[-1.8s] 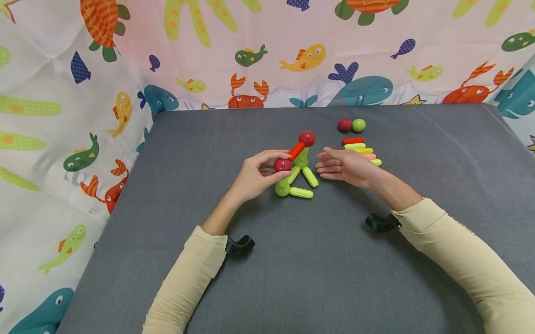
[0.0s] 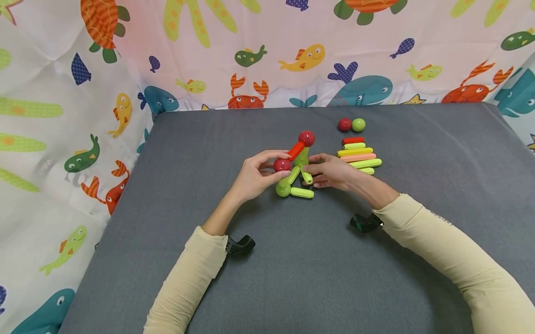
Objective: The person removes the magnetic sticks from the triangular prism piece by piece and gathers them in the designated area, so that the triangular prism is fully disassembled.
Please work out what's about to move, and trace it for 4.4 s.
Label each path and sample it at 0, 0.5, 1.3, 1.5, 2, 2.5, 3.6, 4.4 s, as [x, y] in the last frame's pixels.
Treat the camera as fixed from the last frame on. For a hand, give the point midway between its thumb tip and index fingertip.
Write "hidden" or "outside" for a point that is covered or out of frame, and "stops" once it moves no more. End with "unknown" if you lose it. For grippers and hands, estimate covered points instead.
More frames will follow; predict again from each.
short lime green magnetic stick: [307, 175] [308, 176] [310, 174] [311, 173] [324, 169] [345, 164] [363, 176] [361, 176]
right hand: [307, 163] [308, 163] [310, 161] [312, 163] [324, 162] [348, 154] [371, 174] [372, 171]

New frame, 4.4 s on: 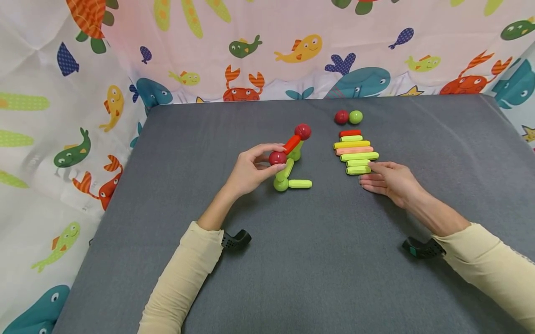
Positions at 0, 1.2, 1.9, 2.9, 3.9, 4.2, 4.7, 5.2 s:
short lime green magnetic stick: [300, 184] [300, 184] [300, 184] [299, 191] [300, 190] [301, 190] [303, 187] [314, 180]
right hand: [369, 164] [325, 161] [300, 166] [295, 183] [297, 189] [297, 189] [300, 184] [314, 176]

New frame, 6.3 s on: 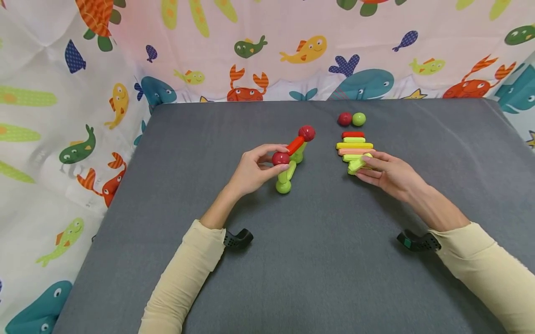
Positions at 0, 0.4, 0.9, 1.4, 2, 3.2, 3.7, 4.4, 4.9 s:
short lime green magnetic stick: [360, 162] [366, 170] [366, 177] [364, 176] [366, 176] [362, 177] stops
right hand: [363, 156] [372, 163] [372, 170] [373, 170] [377, 168] [379, 160] [381, 157] [375, 134] [360, 126]

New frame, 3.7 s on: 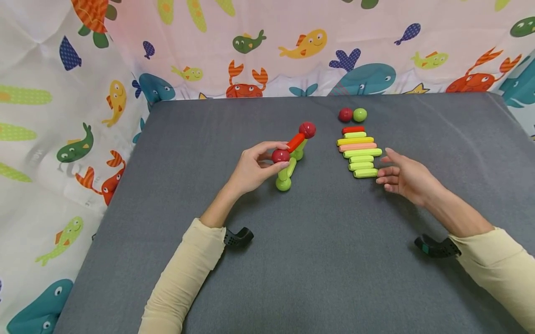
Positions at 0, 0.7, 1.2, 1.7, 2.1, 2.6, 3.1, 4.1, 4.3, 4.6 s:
red magnetic ball: [308, 130] [308, 130] [308, 130] [308, 130] [308, 130] [309, 134] [309, 132] [309, 131] [311, 132] [322, 125]
right hand: [383, 153] [376, 131] [361, 123] [333, 119] [322, 117] [307, 128] [307, 127] [311, 124] [314, 121] [323, 116]

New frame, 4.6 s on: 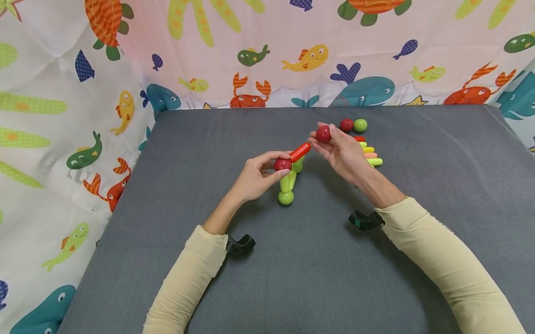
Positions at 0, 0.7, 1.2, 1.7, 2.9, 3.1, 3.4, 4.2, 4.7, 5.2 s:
red magnetic ball: [324, 135] [338, 131] [355, 121] [373, 115] [372, 125] stops
right hand: [325, 125] [341, 124] [359, 115] [377, 109] [374, 119] [376, 119] [380, 117] [400, 115] [366, 117] [332, 129]

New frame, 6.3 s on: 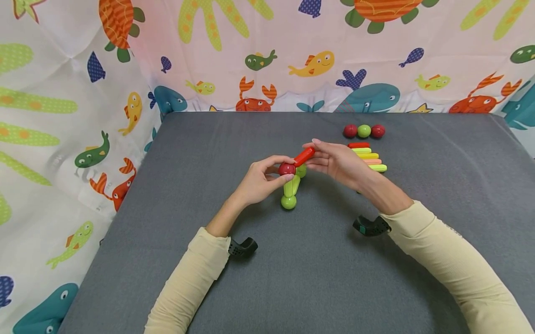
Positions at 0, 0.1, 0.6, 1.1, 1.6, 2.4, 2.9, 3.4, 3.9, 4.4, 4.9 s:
short red magnetic stick: [304, 157] [304, 157] [304, 157] [304, 156] [312, 149] [334, 143] [350, 156] [367, 169] [375, 179] [378, 188] [376, 193]
right hand: [310, 144] [308, 146] [308, 148] [309, 147] [316, 141] [340, 133] [357, 146] [373, 160] [384, 172] [386, 183] [383, 186]

